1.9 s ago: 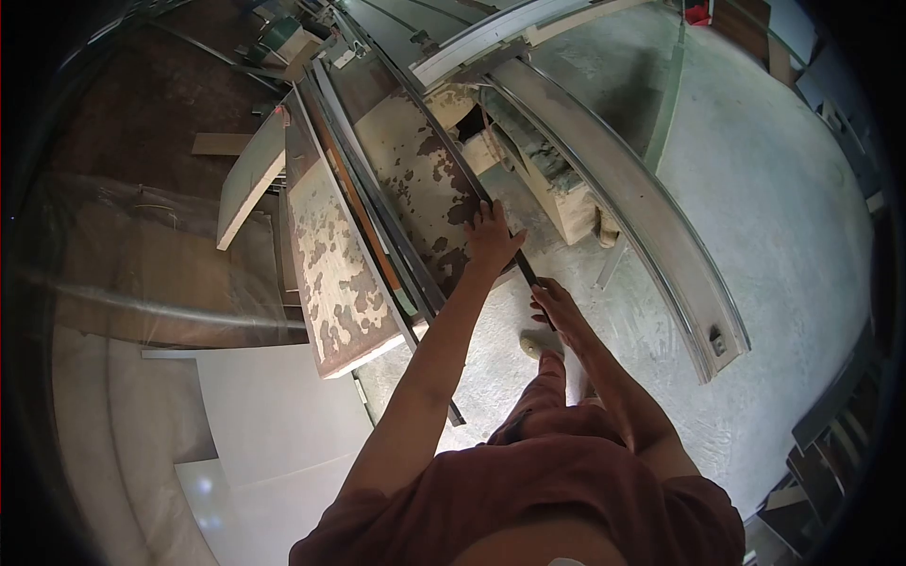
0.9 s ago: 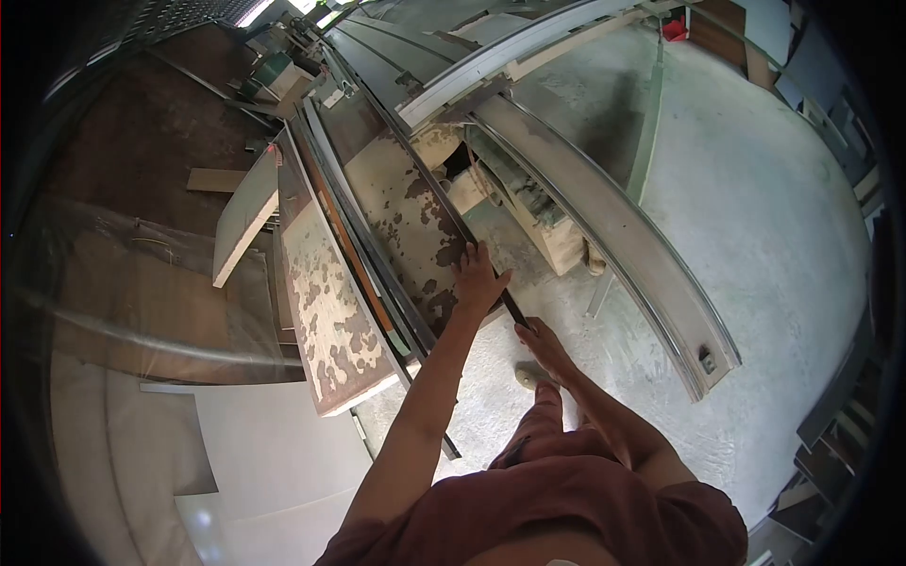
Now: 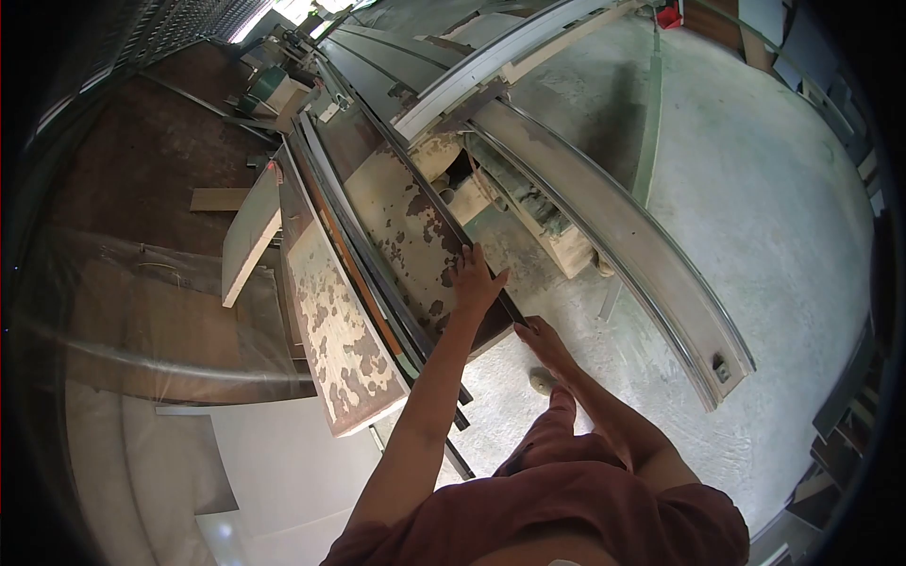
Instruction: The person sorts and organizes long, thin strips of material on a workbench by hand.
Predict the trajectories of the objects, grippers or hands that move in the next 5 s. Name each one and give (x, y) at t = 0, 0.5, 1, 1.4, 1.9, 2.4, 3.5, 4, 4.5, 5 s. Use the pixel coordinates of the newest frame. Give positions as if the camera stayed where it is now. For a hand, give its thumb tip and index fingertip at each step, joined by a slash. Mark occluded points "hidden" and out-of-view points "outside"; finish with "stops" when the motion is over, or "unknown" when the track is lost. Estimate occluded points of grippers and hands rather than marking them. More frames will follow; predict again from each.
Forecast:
long thin dark strip: (426, 188) (419, 182) (418, 180) (418, 181) (418, 176) (422, 179) (401, 169) (396, 180) (381, 165) (373, 148)
left hand: (506, 273)/(475, 243) (500, 264)/(470, 237) (498, 255)/(467, 230) (498, 253)/(466, 229) (490, 242)/(461, 219) (491, 235)/(461, 211) (407, 339)/(374, 333) (461, 273)/(429, 260) (471, 243)/(440, 227) (459, 224)/(430, 204)
right hand: (517, 327)/(522, 323) (511, 317)/(525, 307) (509, 306)/(519, 297) (508, 303)/(518, 296) (501, 290)/(510, 284) (513, 280)/(516, 283) (493, 286)/(501, 291) (485, 294)/(495, 283) (489, 303)/(489, 273) (474, 278)/(476, 251)

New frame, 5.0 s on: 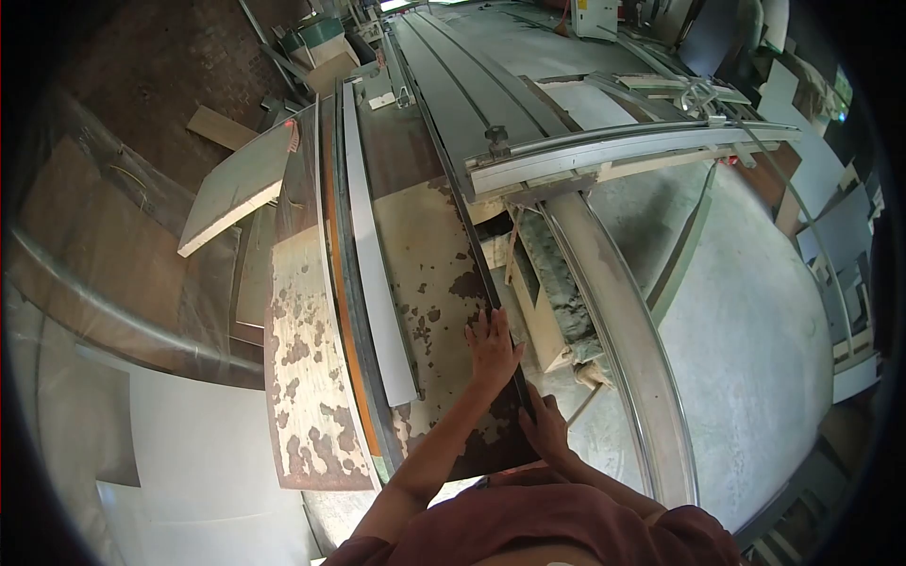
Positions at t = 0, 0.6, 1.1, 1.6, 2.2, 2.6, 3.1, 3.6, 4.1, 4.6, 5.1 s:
long thin dark strip: (459, 204) (454, 190) (459, 185) (453, 171) (447, 162) (448, 160) (449, 158) (449, 155) (449, 155) (448, 154) hidden
left hand: (521, 344)/(499, 309) (503, 300)/(484, 264) (495, 275)/(477, 242) (484, 248)/(466, 220) (476, 227)/(457, 201) (473, 218)/(455, 194) (469, 209)/(453, 186) (468, 205)/(451, 182) (468, 205)/(451, 183) (468, 202)/(450, 181) (439, 236)/(403, 220)
right hand: (521, 414)/(532, 385) (506, 362)/(517, 335) (496, 330)/(508, 308) (485, 300)/(500, 276) (474, 273)/(488, 254) (471, 262)/(483, 244) (468, 250)/(480, 234) (466, 246)/(480, 229) (466, 246)/(479, 230) (466, 243)/(478, 228) (466, 250)/(474, 239)

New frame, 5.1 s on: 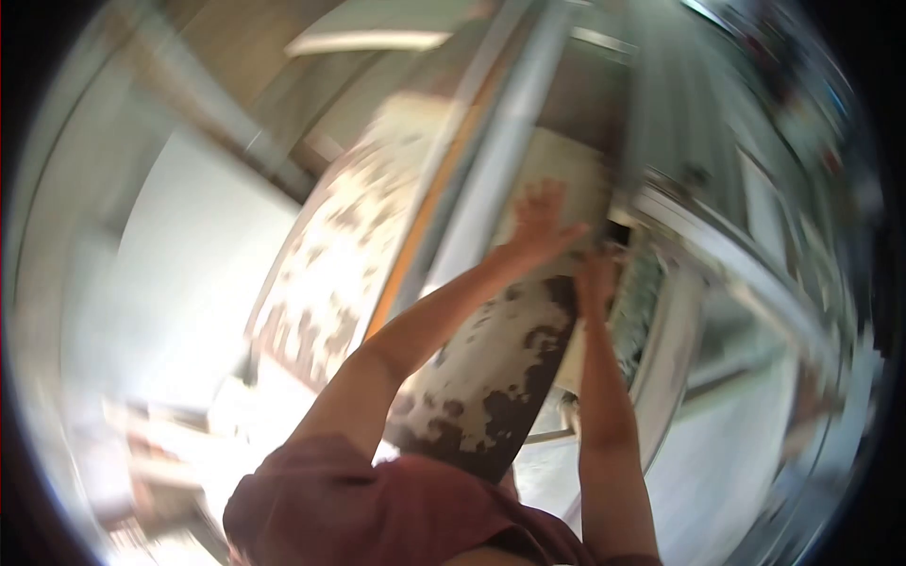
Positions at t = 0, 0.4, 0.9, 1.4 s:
left hand: (582, 230)/(559, 182) (459, 274)/(431, 243) (450, 292)/(425, 260) (452, 290)/(427, 259)
right hand: (586, 254)/(601, 248) (592, 253)/(600, 230) (582, 259)/(593, 240) (589, 251)/(599, 233)

